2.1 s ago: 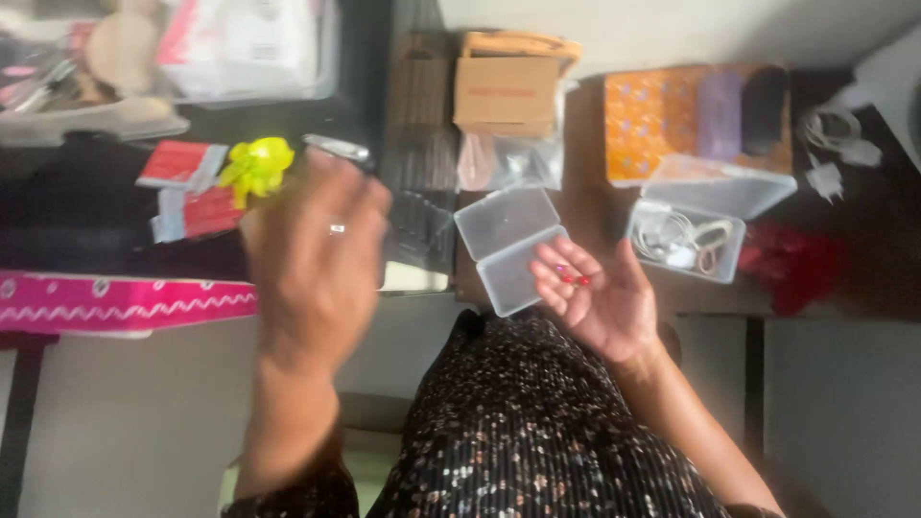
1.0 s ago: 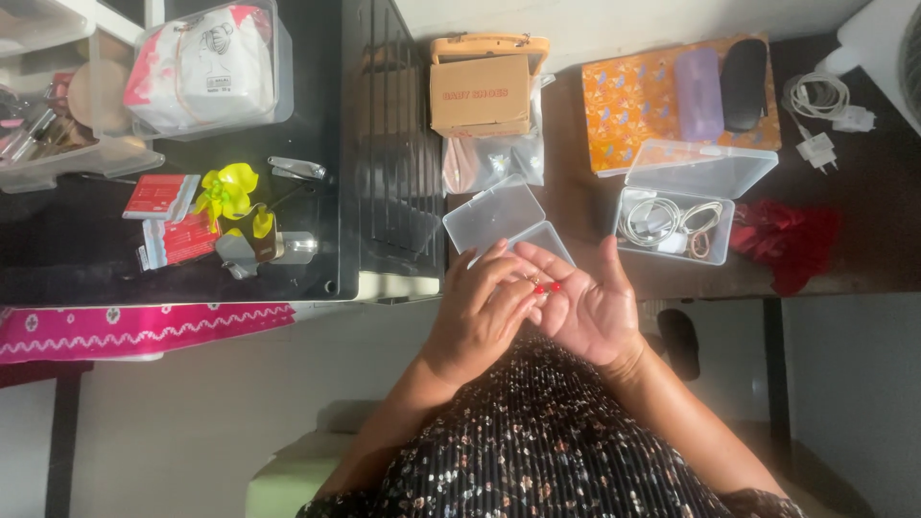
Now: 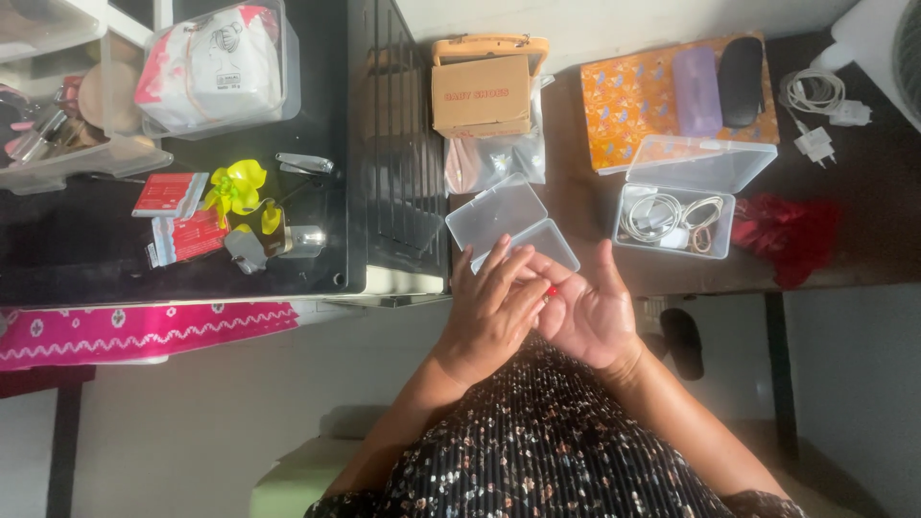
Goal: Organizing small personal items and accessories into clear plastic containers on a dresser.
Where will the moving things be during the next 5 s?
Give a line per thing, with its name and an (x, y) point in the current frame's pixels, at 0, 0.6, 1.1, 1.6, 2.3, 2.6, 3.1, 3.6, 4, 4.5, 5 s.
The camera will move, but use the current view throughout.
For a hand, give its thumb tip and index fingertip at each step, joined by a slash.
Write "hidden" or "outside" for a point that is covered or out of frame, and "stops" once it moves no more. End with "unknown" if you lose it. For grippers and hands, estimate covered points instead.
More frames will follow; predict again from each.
small red earring: (553, 291) (553, 300) hidden hidden (577, 288) (566, 298) (535, 307) (500, 318) (504, 318) (545, 286) (566, 269)
small red earring: hidden (496, 283) (505, 282) hidden hidden hidden hidden (502, 320) (503, 320) (538, 295) (557, 280)
small pink bead earring: hidden hidden hidden hidden hidden hidden hidden hidden (582, 277) (616, 311) (685, 356)
left hand: (537, 305)/(542, 287) (487, 286)/(500, 275) (503, 285)/(504, 275) (517, 289)/(521, 283) (529, 294)/(543, 292) (551, 308)/(558, 289) (530, 301)/(542, 304) (483, 287)/(530, 264) (500, 294)/(531, 265) (519, 265)/(530, 265) (529, 243)/(567, 249)
right hand: (612, 240)/(517, 251) (575, 255)/(521, 262) (555, 290)/(546, 287) (542, 292)/(535, 292) (641, 246)/(551, 237) (636, 252)/(537, 247) (633, 253)/(543, 247) (588, 287)/(573, 246) (593, 273)/(579, 250) (630, 303)/(617, 289) (694, 352)/(685, 337)

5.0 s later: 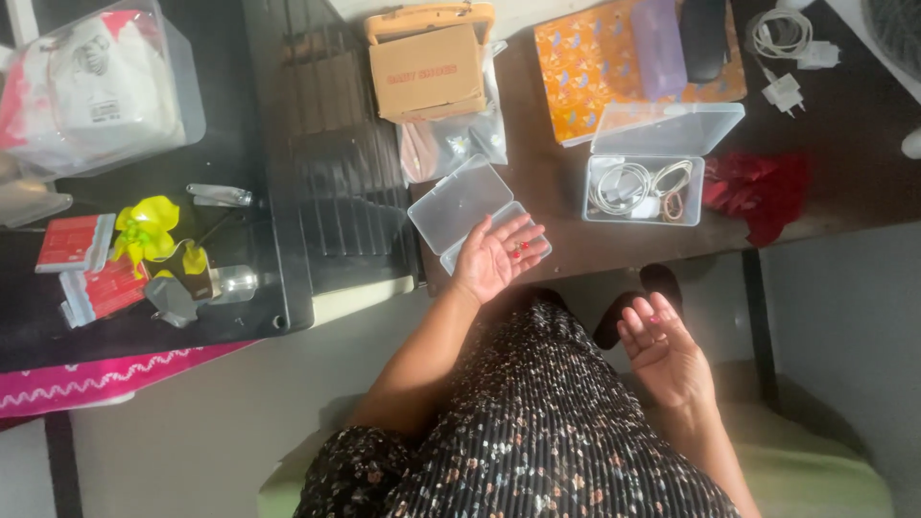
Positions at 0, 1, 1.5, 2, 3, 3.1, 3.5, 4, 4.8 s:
small red earring: (517, 256) (504, 226) stops
small pink bead earring: (655, 318) hidden hidden hidden hidden hidden (558, 231) stops
left hand: (488, 216)/(530, 218) (513, 272)/(515, 252) (466, 329)/(473, 313) (504, 256)/(505, 241) (527, 268)/(528, 268) (526, 268)/(531, 262) (518, 272)/(527, 261) (524, 281)/(539, 273) (523, 276)/(529, 274)
right hand: (663, 314)/(655, 299) (627, 273)/(617, 266) (511, 231)/(505, 223) (601, 287)/(600, 288) (569, 266)/(567, 244) (576, 263)/(573, 245) (605, 300)/(603, 291) (610, 296)/(610, 288) (621, 312)/(621, 303)

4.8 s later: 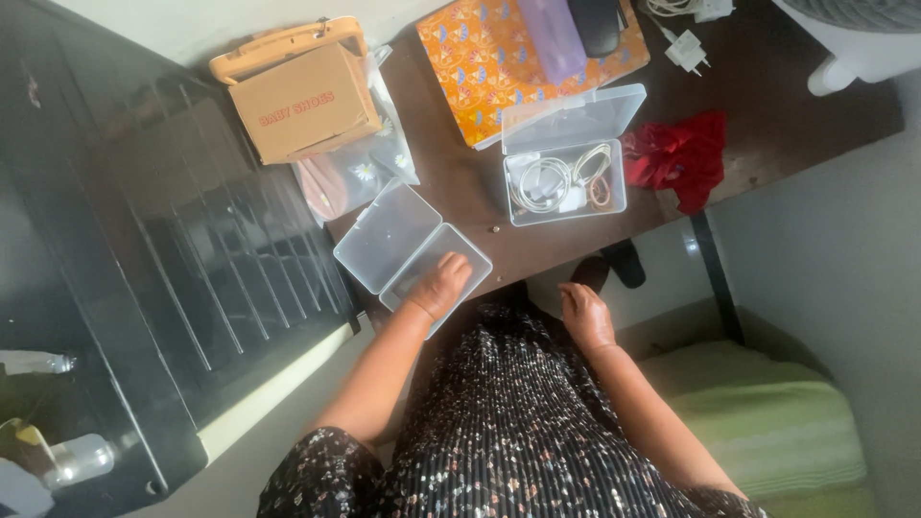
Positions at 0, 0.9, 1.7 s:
left hand: (462, 277)/(467, 274) (474, 182)/(477, 183) (362, 359)/(362, 347)
right hand: (563, 293)/(562, 284) (581, 303)/(580, 298) (446, 252)/(451, 272)

